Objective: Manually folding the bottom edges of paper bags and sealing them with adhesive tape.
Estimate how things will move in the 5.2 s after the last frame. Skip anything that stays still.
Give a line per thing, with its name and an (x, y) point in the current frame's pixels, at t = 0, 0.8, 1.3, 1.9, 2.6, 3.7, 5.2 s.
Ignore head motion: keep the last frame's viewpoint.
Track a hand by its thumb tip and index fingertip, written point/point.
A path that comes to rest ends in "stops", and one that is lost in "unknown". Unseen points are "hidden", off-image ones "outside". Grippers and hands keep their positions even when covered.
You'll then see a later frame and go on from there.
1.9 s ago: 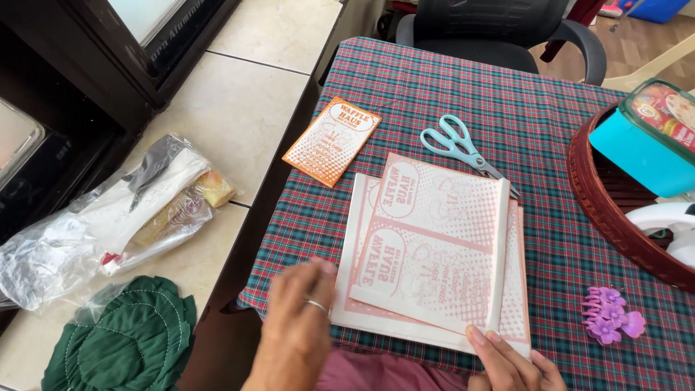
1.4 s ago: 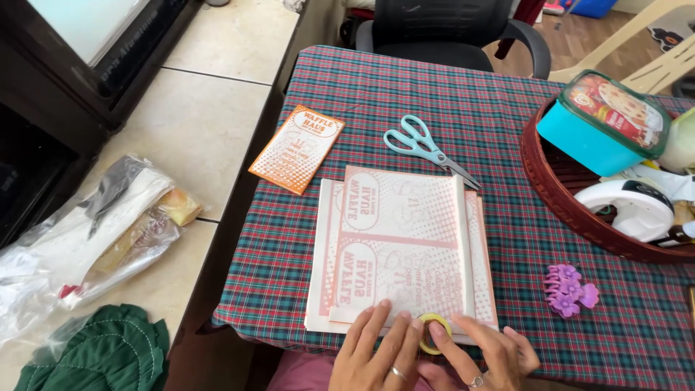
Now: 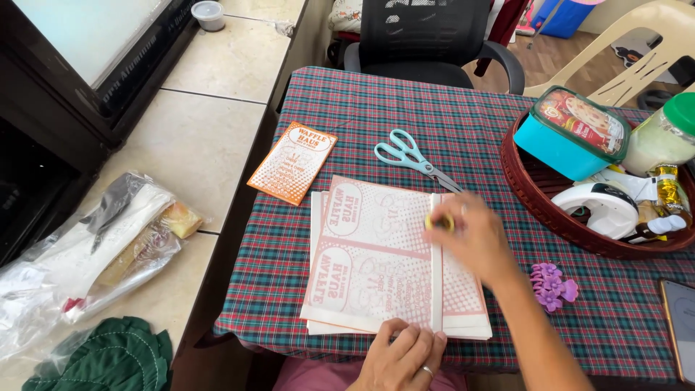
orange and white Waffle Haus paper bag: (377, 257) (398, 288) (407, 338) (412, 308) (416, 274) (400, 247) (401, 250)
small yellow tape roll: (440, 223) (492, 243) stops
left hand: (442, 331)/(439, 334) (449, 349)/(449, 372) (437, 298)/(438, 266) (429, 260)/(424, 258) (464, 204)/(449, 208) (372, 312)/(372, 306) (369, 308)/(381, 279)
right hand: (426, 234)/(435, 224) (467, 265)/(461, 270) (436, 314)/(424, 290) (462, 336)/(462, 307) (493, 295)/(500, 283) (436, 324)/(426, 314) (453, 310)/(446, 296)

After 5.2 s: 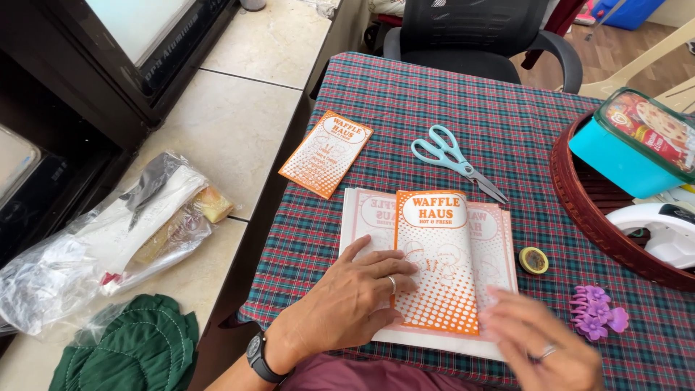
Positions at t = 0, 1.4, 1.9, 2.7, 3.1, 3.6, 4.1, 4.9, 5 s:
small yellow tape roll: (533, 261) (533, 261) (534, 260) (446, 318) (486, 318) (477, 283) (461, 258) (520, 340) (599, 353)
left hand: (397, 319)/(411, 290) (394, 318)/(413, 288) (396, 318)/(412, 291) (395, 314)/(412, 288) (403, 313)/(437, 303) (395, 331)/(435, 326) (394, 316)/(415, 274) (390, 319)/(414, 281) (389, 324)/(415, 287)
right hand: (488, 335)/(482, 318) (452, 336)/(450, 321) (521, 276)/(531, 268) (430, 335)/(439, 303) (470, 327)/(482, 301) (456, 297)/(470, 269) (443, 269)/(450, 256) (504, 353)/(518, 324) (569, 356)/(595, 329)

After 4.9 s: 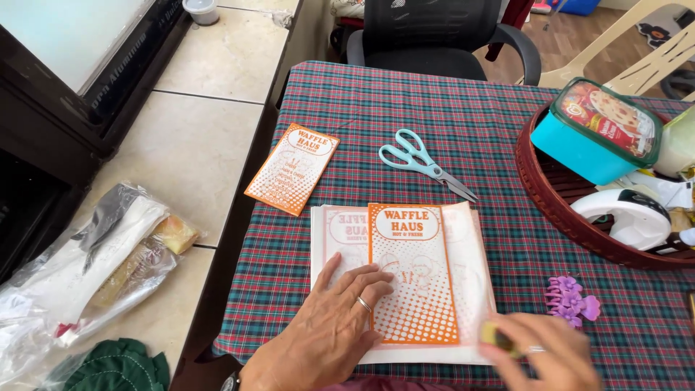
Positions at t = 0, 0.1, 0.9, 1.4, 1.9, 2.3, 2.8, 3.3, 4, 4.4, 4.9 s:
orange and white Waffle Haus paper bag: (412, 273) (408, 274) (411, 276) (413, 274) (415, 279) (418, 273) (418, 321) (254, 277) (278, 326) stops
folded orange Waffle Haus paper bags: (292, 168) (292, 168) (292, 168) (292, 168) (292, 168) (292, 168) (292, 168) (292, 168) (299, 166) (270, 132) (246, 245)
small yellow tape roll: (498, 338) (573, 341) (429, 349) (541, 320) (450, 214) (473, 341) (516, 300) (512, 301) stops
left hand: (369, 333)/(389, 292) (369, 338)/(390, 298) (376, 341)/(398, 324) (379, 341)/(401, 326) (379, 345)/(400, 334) (385, 346)/(404, 332) (411, 371)/(420, 369) (218, 218)/(202, 252) (245, 189)/(268, 171) (230, 141)/(232, 136) (210, 190)/(213, 201)
right hand: (485, 352)/(495, 322) (546, 348)/(568, 318) (418, 355)/(432, 328) (520, 320)/(533, 298) (437, 228)/(443, 209) (463, 345)/(465, 320) (507, 296)/(512, 281) (503, 302)/(510, 281) (501, 301)/(508, 279) stops

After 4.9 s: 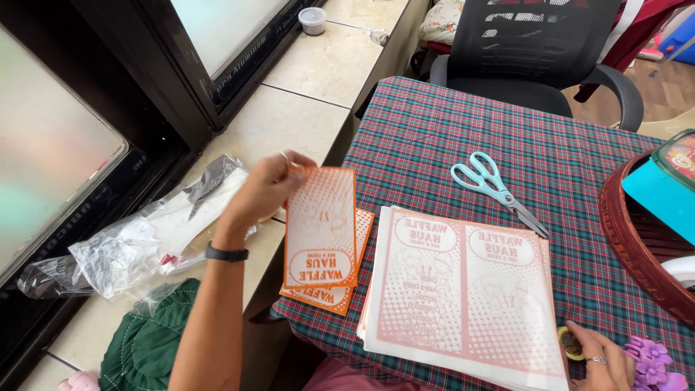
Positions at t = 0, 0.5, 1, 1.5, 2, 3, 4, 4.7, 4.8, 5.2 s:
orange and white Waffle Haus paper bag: (326, 295) (326, 295) (326, 295) (326, 295) (326, 295) (285, 236) (335, 184) stops
folded orange Waffle Haus paper bags: (321, 226) (325, 247) (336, 258) (333, 250) (335, 244) (321, 202) (337, 178) stops
left hand: (302, 171)/(303, 181) (302, 196)/(317, 187) (373, 196)/(354, 198) (334, 215)/(311, 212) (312, 207)/(309, 198) (287, 178)/(289, 152) (408, 253)/(413, 234) (379, 356)/(377, 301) (379, 354)/(379, 301) (384, 362)/(375, 287)
right hand: (559, 342)/(573, 321) (555, 343)/(574, 319) (549, 354)/(571, 321) (551, 352)/(571, 322) (553, 346)/(570, 321) (551, 345)/(571, 320) (560, 346)/(579, 322) outside/(558, 370) outside/(559, 376) (497, 269)/(508, 226)

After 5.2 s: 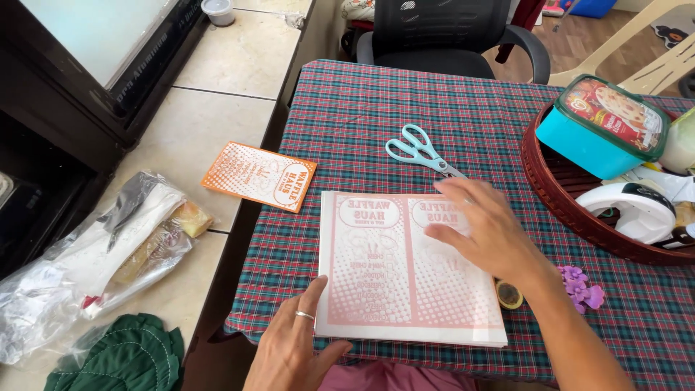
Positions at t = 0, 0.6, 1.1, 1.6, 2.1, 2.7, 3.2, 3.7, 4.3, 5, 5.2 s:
left hand: (344, 348)/(321, 278) (345, 353)/(319, 276) (351, 342)/(328, 287) (347, 348)/(322, 294) (340, 335)/(329, 317) (339, 336)/(327, 319) (339, 337)/(329, 320) (339, 335)/(328, 322) (339, 333)/(329, 323) (350, 337)/(319, 295) (356, 335)/(326, 292)
right hand: (431, 234)/(436, 191) (478, 339)/(497, 249) (478, 356)/(493, 306) (486, 355)/(505, 306) (494, 354)/(498, 321) (497, 359)/(494, 315) (497, 356)/(502, 319) (468, 345)/(468, 330) (470, 346)/(467, 328) (475, 347)/(496, 290) (469, 355)/(494, 308)

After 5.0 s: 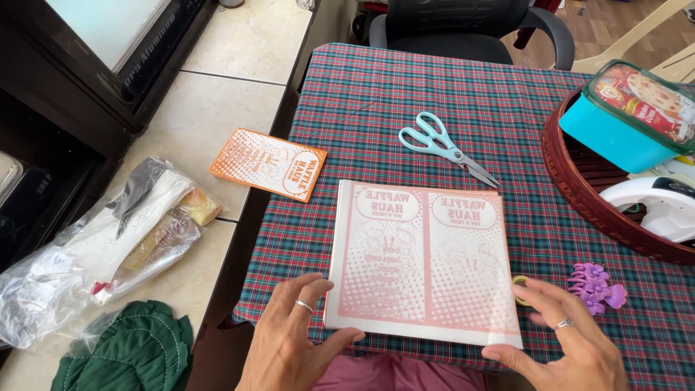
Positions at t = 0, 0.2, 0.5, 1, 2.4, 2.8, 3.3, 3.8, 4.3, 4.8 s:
left hand: (360, 330)/(328, 287) (365, 329)/(336, 284) (391, 341)/(346, 279) (436, 337)/(425, 290) (343, 269)/(328, 241) (348, 286)/(346, 256) (374, 331)/(366, 310) (373, 330)/(366, 310) (373, 310)/(364, 311) (373, 322)/(363, 311)
right hand: (488, 344)/(514, 287) (482, 352)/(509, 304) (509, 297)/(529, 245) (441, 217)/(449, 192) (511, 321)/(529, 269) (417, 346)/(423, 319) (418, 338)/(417, 319) stops

